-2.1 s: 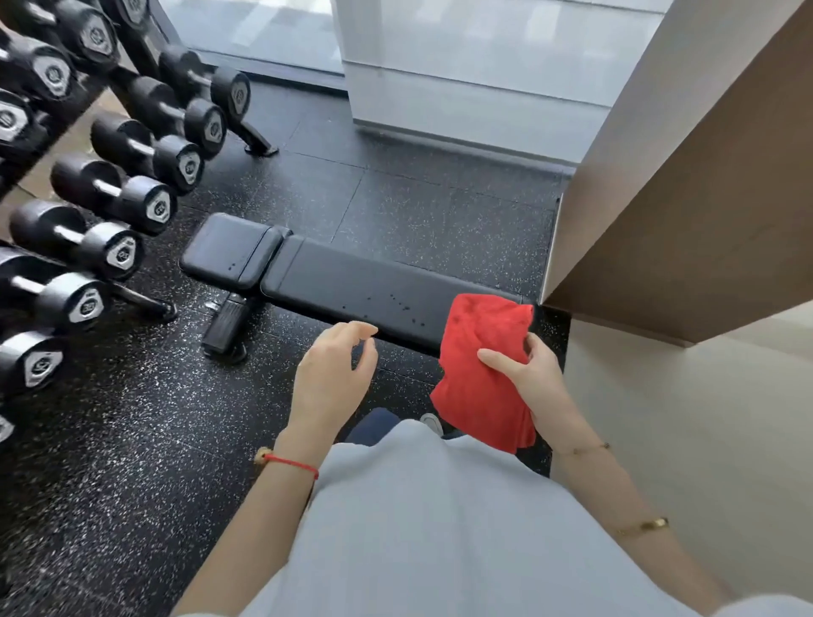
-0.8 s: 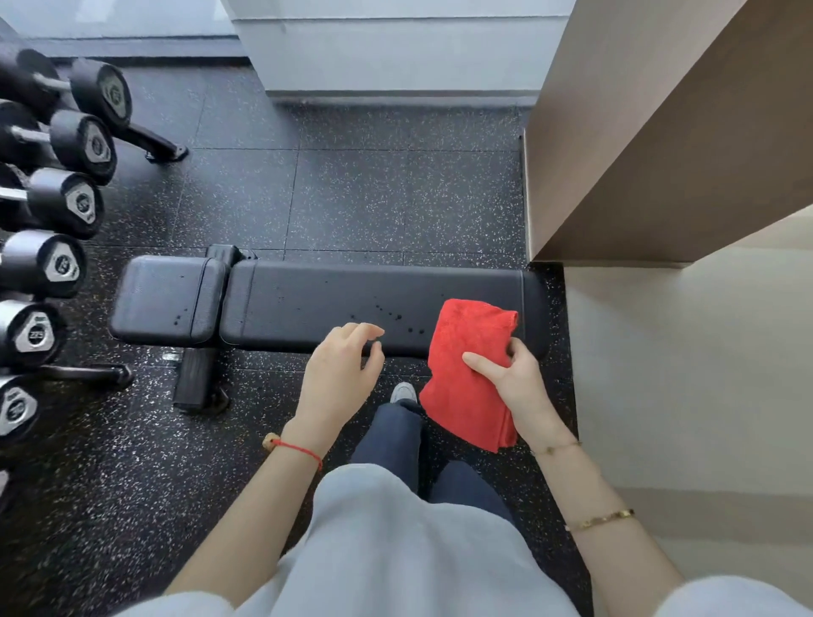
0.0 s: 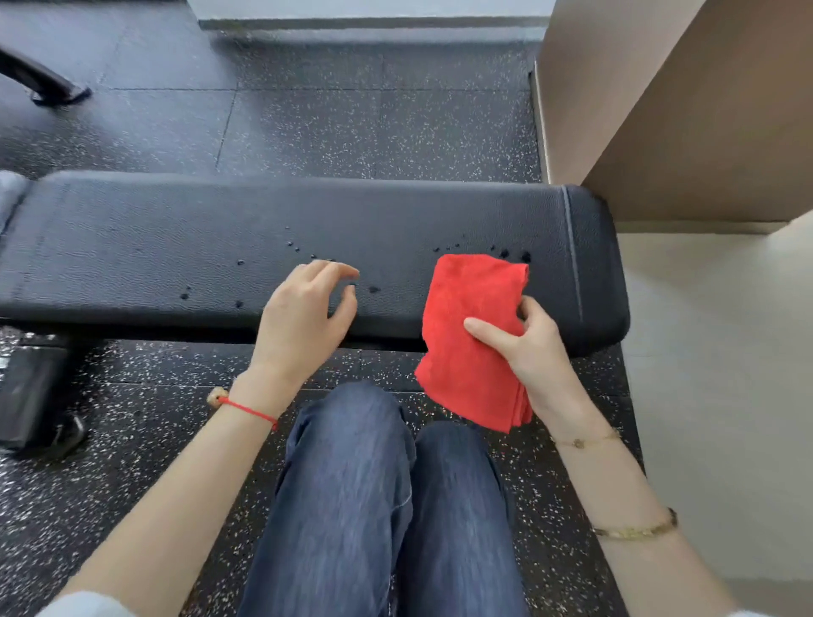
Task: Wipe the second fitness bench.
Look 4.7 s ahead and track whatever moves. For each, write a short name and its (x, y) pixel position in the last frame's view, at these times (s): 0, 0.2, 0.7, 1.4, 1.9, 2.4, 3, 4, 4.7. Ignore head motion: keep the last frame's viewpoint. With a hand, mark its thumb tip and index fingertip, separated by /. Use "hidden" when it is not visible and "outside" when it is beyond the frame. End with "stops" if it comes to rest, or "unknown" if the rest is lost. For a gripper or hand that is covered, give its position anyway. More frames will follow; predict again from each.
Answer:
red cleaning cloth: (474, 340) (500, 311) (522, 263) (524, 272) (492, 268) (464, 274) (485, 267) (578, 290) (577, 270)
left hand: (346, 289)/(351, 276) (360, 283)/(364, 270) (401, 268)/(401, 257) (392, 276)/(401, 260) (386, 269)/(388, 249) (361, 274)/(360, 248) stops
right hand: (465, 324)/(487, 305) (490, 292)/(513, 275) (511, 252)/(537, 199) (497, 291)/(486, 252) (464, 285)/(457, 249) (441, 295)/(427, 257) (461, 285)/(452, 247) (551, 302)/(553, 264) (558, 281)/(557, 243)

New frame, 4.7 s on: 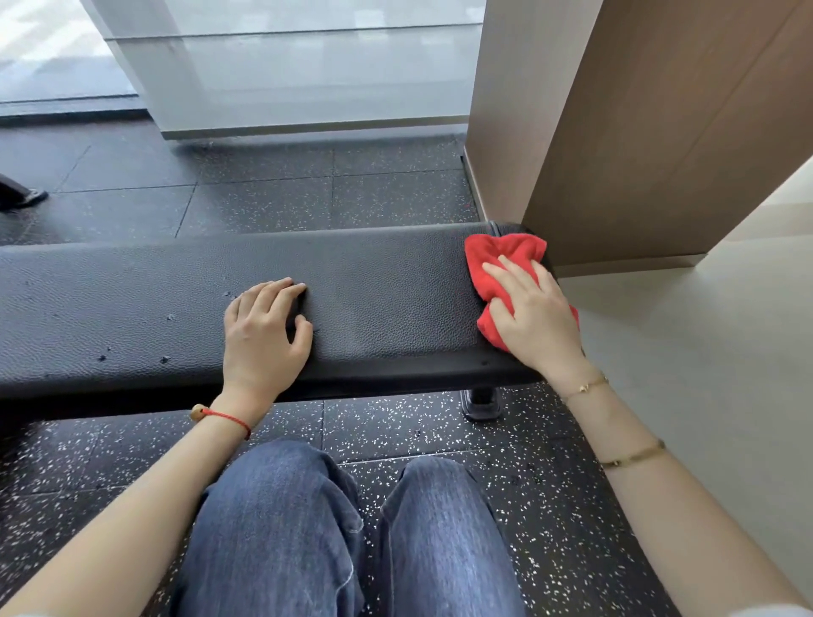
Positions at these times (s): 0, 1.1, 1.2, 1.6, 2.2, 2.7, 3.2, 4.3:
red cleaning cloth: (516, 289) (389, 317) (438, 291) (377, 284) (462, 303) (520, 268) (514, 244) (449, 262)
right hand: (500, 301)/(493, 267) (368, 336)/(359, 298) (416, 303)/(412, 270) (354, 303)/(341, 271) (436, 319)/(427, 283) (498, 274)/(495, 243) (491, 246)/(488, 221) (419, 270)/(415, 238)

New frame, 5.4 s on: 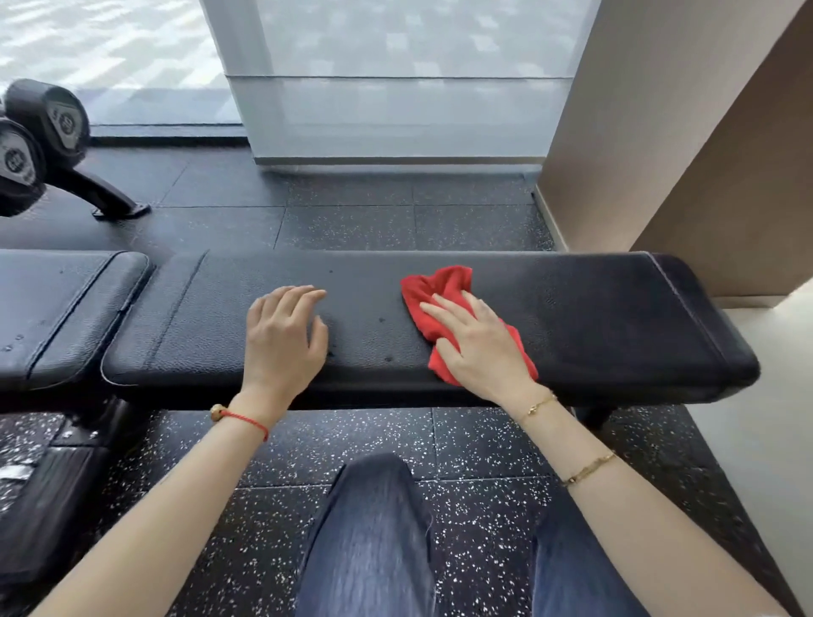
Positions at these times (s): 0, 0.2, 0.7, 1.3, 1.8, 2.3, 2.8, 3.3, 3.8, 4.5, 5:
red cleaning cloth: (459, 323) (486, 286) (448, 314) (439, 297) (457, 306) (525, 322) (531, 335) (458, 323) (445, 276) (381, 299) (335, 293)
left hand: (314, 319)/(317, 297) (298, 322)/(305, 303) (296, 329)/(305, 306) (294, 326)/(305, 305) (295, 328)/(306, 306) (297, 329)/(308, 307) (298, 329)/(308, 307) (299, 329)/(310, 308) (300, 327)/(311, 307) (293, 326)/(304, 311) (203, 323)/(215, 301)
right hand: (440, 340)/(424, 306) (467, 294)/(462, 264) (442, 329)/(429, 296) (417, 306)/(415, 274) (431, 313)/(432, 279) (502, 327)/(502, 295) (511, 346)/(506, 310) (437, 339)/(426, 303) (418, 285)/(414, 255) (361, 313)/(345, 282) (307, 297)/(303, 268)

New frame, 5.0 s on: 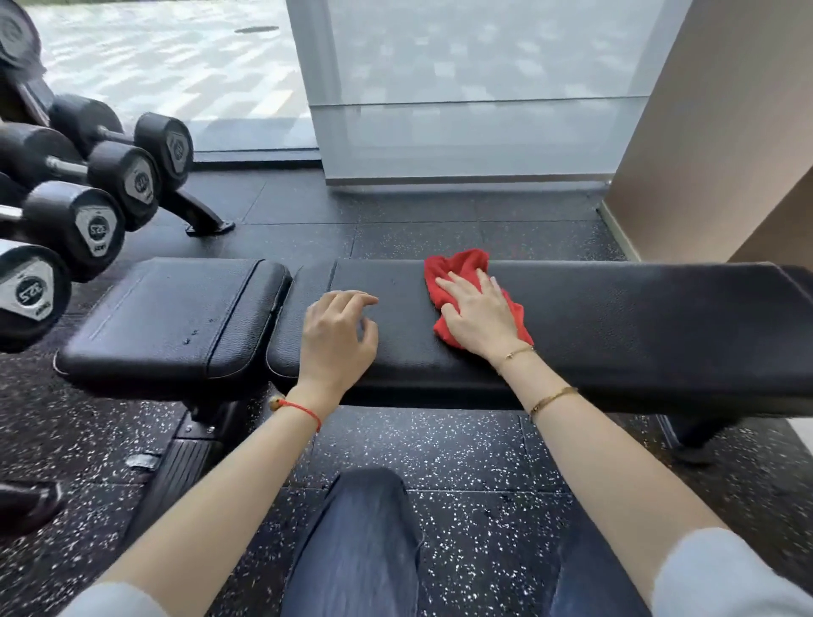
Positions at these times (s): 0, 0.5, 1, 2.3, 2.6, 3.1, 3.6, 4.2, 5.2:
red cleaning cloth: (470, 299) (473, 305) (471, 295) (407, 280) (438, 311) (496, 324) (454, 330) (415, 323) (349, 314)
left hand: (362, 323)/(371, 304) (342, 328)/(347, 312) (339, 331)/(346, 313) (338, 331)/(343, 310) (337, 331)/(344, 311) (337, 331)/(344, 311) (336, 333)/(343, 312) (332, 330)/(341, 311) (272, 330)/(286, 311)
right hand: (446, 302)/(437, 276) (446, 306)/(446, 277) (443, 296)/(447, 268) (387, 290)/(378, 264) (426, 324)/(415, 293) (482, 336)/(477, 303) (437, 347)/(429, 313) (400, 340)/(385, 305) (342, 330)/(317, 306)

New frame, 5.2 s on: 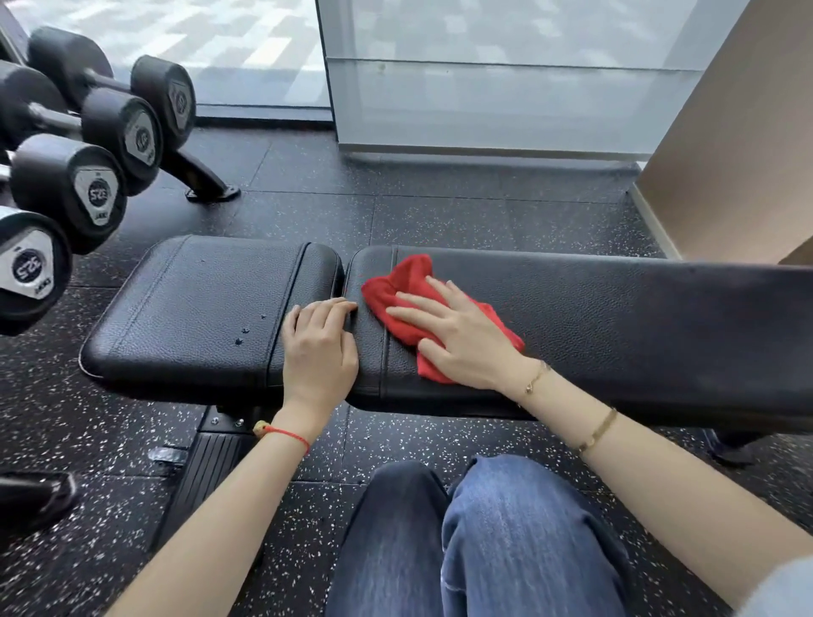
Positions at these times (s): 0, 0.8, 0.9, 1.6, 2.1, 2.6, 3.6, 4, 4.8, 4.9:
red cleaning cloth: (429, 317) (444, 311) (474, 279) (524, 297) (608, 310) (686, 342) (590, 330) (740, 320) (725, 325) (726, 347)
left hand: (342, 333)/(351, 309) (357, 327)/(349, 309) (357, 328)/(348, 310) (358, 327)/(350, 308) (442, 331)/(443, 312) (453, 340)/(454, 320) (452, 340)/(454, 320) (571, 340)/(571, 319) (584, 343)/(583, 323) (585, 343)/(584, 323)
right hand: (421, 336)/(391, 307) (441, 329)/(422, 294) (453, 287)/(447, 256) (493, 303)/(492, 269) (578, 314)/(580, 282) (658, 345)/(660, 312) (570, 342)/(553, 307) (710, 319)/(708, 291) (699, 334)/(683, 300) (707, 363)/(679, 324)

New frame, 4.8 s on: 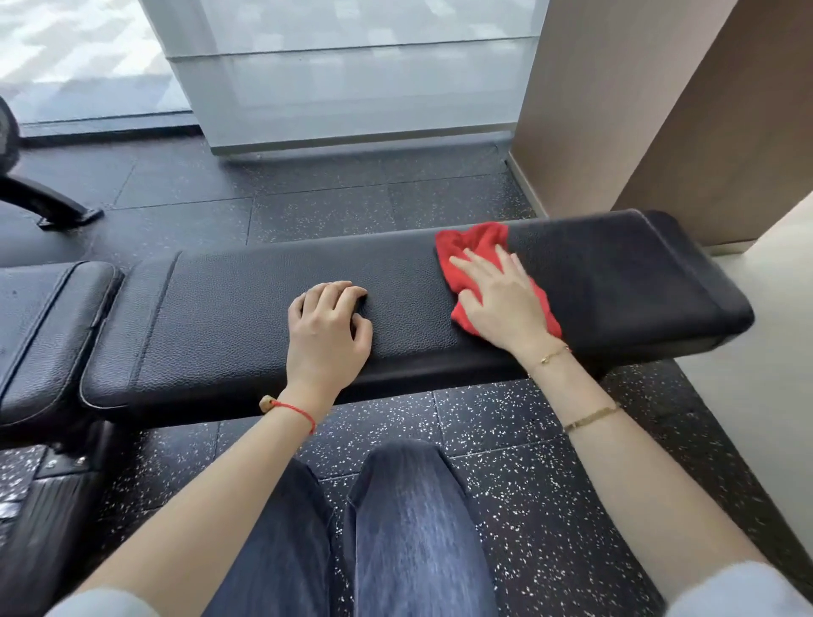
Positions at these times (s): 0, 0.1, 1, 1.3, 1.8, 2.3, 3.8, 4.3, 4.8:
red cleaning cloth: (489, 279) (482, 300) (400, 286) (241, 282) (131, 309) (16, 317) (28, 310) outside outside
left hand: (355, 318)/(357, 299) (354, 319)/(358, 298) (304, 318)/(310, 303) (112, 350)/(118, 329) outside outside outside outside outside
right hand: (465, 292)/(456, 260) (463, 319)/(446, 285) (380, 301)/(362, 269) (212, 297)/(200, 268) (102, 316)/(94, 291) outside (11, 321)/(2, 286) outside outside

